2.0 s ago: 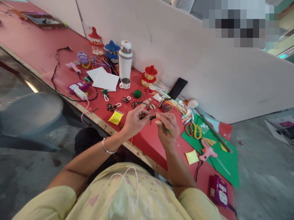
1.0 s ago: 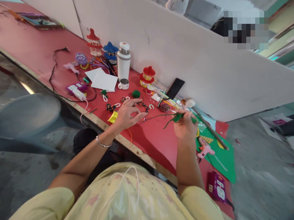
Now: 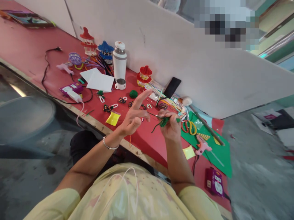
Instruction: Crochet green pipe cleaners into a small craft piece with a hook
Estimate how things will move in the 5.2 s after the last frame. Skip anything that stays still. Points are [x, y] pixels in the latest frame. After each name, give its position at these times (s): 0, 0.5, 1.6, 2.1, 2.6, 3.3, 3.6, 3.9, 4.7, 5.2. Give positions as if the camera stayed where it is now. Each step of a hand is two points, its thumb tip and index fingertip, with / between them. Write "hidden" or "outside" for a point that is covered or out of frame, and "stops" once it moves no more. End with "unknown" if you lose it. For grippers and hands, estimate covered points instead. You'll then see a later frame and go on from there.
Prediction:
green-handled crochet hook: [171, 119] [171, 125] [165, 115] [168, 114] [171, 115] [172, 118] [169, 115] [167, 120] [170, 117] [172, 117]
small green crochet piece: [164, 122] [155, 118] [153, 111] [152, 116] [151, 116] [148, 112] [149, 113] [150, 110] [151, 115] [150, 114]
left hand: [145, 124]/[153, 121] [158, 120]/[157, 103] [153, 113]/[151, 102] [151, 116]/[152, 106] [150, 117]/[152, 107] [145, 113]/[147, 102] [147, 115]/[148, 103] [150, 114]/[149, 102] [150, 117]/[151, 104] [149, 115]/[150, 102]
right hand: [173, 115]/[165, 116] [160, 120]/[157, 117] [165, 114]/[157, 111] [167, 112]/[161, 114] [165, 114]/[160, 116] [163, 113]/[159, 116] [164, 111]/[159, 114] [160, 118]/[156, 113] [169, 117]/[161, 117] [166, 117]/[160, 117]

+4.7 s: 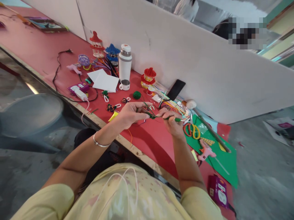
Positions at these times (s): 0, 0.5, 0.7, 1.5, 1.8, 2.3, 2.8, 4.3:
green-handled crochet hook: [172, 119] [174, 118] [172, 117] [165, 114] [168, 115] [172, 117] [171, 122] [168, 118]
left hand: [151, 117]/[153, 105] [150, 115]/[152, 103] [151, 116]/[152, 101] [149, 118]/[153, 107] [147, 117]/[152, 107] [146, 115]/[151, 105] [146, 112]/[150, 103] [146, 116]/[148, 111]
right hand: [170, 118]/[162, 118] [167, 118]/[162, 118] [167, 116]/[161, 115] [166, 112]/[158, 114] [167, 114]/[159, 115] [165, 117]/[159, 117] [161, 119]/[157, 118] [160, 116]/[156, 119]

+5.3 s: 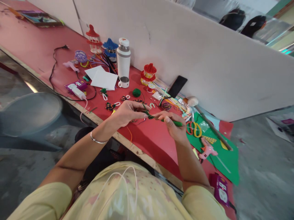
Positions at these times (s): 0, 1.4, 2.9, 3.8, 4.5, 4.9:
green-handled crochet hook: [173, 122] [165, 122] [175, 124] [170, 127] [176, 129] [168, 123]
small green crochet piece: [150, 117] [149, 111] [149, 117] [147, 114] [146, 119] [153, 115]
left hand: [150, 117]/[150, 110] [153, 114]/[151, 107] [151, 120]/[153, 115] [150, 117]/[151, 109] [145, 122]/[150, 116] [156, 119]/[155, 115]
right hand: [165, 117]/[159, 119] [154, 120]/[152, 113] [165, 127]/[159, 122] [156, 128]/[155, 118] [162, 134]/[158, 125] [165, 122]/[157, 117]

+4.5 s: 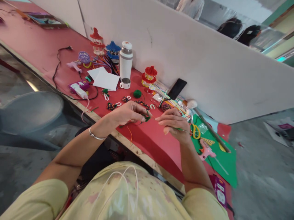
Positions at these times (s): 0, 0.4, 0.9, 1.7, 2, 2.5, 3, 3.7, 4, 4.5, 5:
green-handled crochet hook: [176, 128] [169, 122] [167, 117] [167, 115] [165, 114] [163, 113] [164, 113] [164, 116] [164, 117] stops
small green crochet piece: [147, 118] [154, 115] [154, 113] [153, 111] [154, 111] [152, 110] stops
left hand: [147, 121]/[151, 116] [156, 119]/[156, 115] [156, 117]/[157, 110] [156, 115]/[155, 108] [155, 114]/[155, 108] [154, 112]/[154, 106] [153, 111]/[153, 106] [153, 112]/[151, 105] [155, 112]/[152, 105] [156, 112]/[154, 105] [153, 104]/[148, 91]
right hand: [163, 132]/[159, 124] [165, 121]/[157, 117] [158, 113]/[161, 111] [156, 113]/[161, 111] [156, 113]/[161, 110] [154, 112]/[158, 110] [155, 112]/[158, 110] [157, 113]/[153, 108] [154, 113]/[154, 110] [157, 111]/[157, 109] [157, 110]/[158, 108]

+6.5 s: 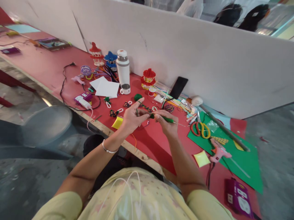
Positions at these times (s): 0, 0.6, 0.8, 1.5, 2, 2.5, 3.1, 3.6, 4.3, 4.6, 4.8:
green-handled crochet hook: [166, 119] [167, 118] [169, 118] [173, 119] [172, 119] [170, 123] [171, 122] [165, 125] [159, 126] [164, 127] [165, 125]
small green crochet piece: [152, 116] [153, 117] [152, 120] [152, 120] [152, 121] [150, 118] [150, 119] [148, 116] [150, 113] [145, 116] [146, 116]
left hand: [153, 115]/[145, 99] [151, 117]/[150, 103] [150, 119]/[151, 105] [151, 119]/[150, 105] [150, 119]/[150, 106] [149, 118]/[147, 104] [149, 117]/[147, 104] [148, 115]/[145, 103] [149, 113]/[147, 102] [145, 117]/[145, 103] [145, 117]/[146, 104]
right hand: [155, 115]/[153, 113] [163, 116]/[157, 115] [163, 116]/[158, 117] [163, 119]/[159, 119] [162, 119]/[159, 119] [158, 120]/[154, 121] [159, 119]/[155, 120] [154, 121]/[150, 121] [150, 123]/[149, 119] [150, 124]/[146, 121] [153, 123]/[149, 122]

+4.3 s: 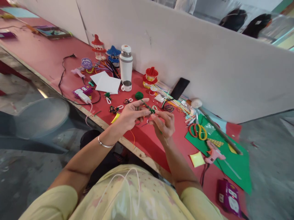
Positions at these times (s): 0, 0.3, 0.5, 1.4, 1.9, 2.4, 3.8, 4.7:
green-handled crochet hook: [160, 125] [166, 126] [167, 124] [172, 122] [167, 125] [170, 124] [171, 125] [164, 129]
small green crochet piece: [152, 111] [147, 114] [148, 114] [149, 119] [153, 115] [152, 115] [154, 114] [153, 113]
left hand: [151, 112]/[149, 100] [147, 115]/[147, 101] [147, 115]/[148, 102] [149, 119]/[153, 107] [155, 117]/[154, 105] [151, 116]/[152, 105] [155, 115]/[153, 103] [156, 114]/[154, 101]
right hand: [151, 121]/[151, 117] [152, 123]/[149, 119] [155, 122]/[151, 120] [160, 119]/[156, 119] [156, 120]/[155, 115] [157, 124]/[155, 117] [162, 120]/[158, 115] [154, 122]/[154, 115]

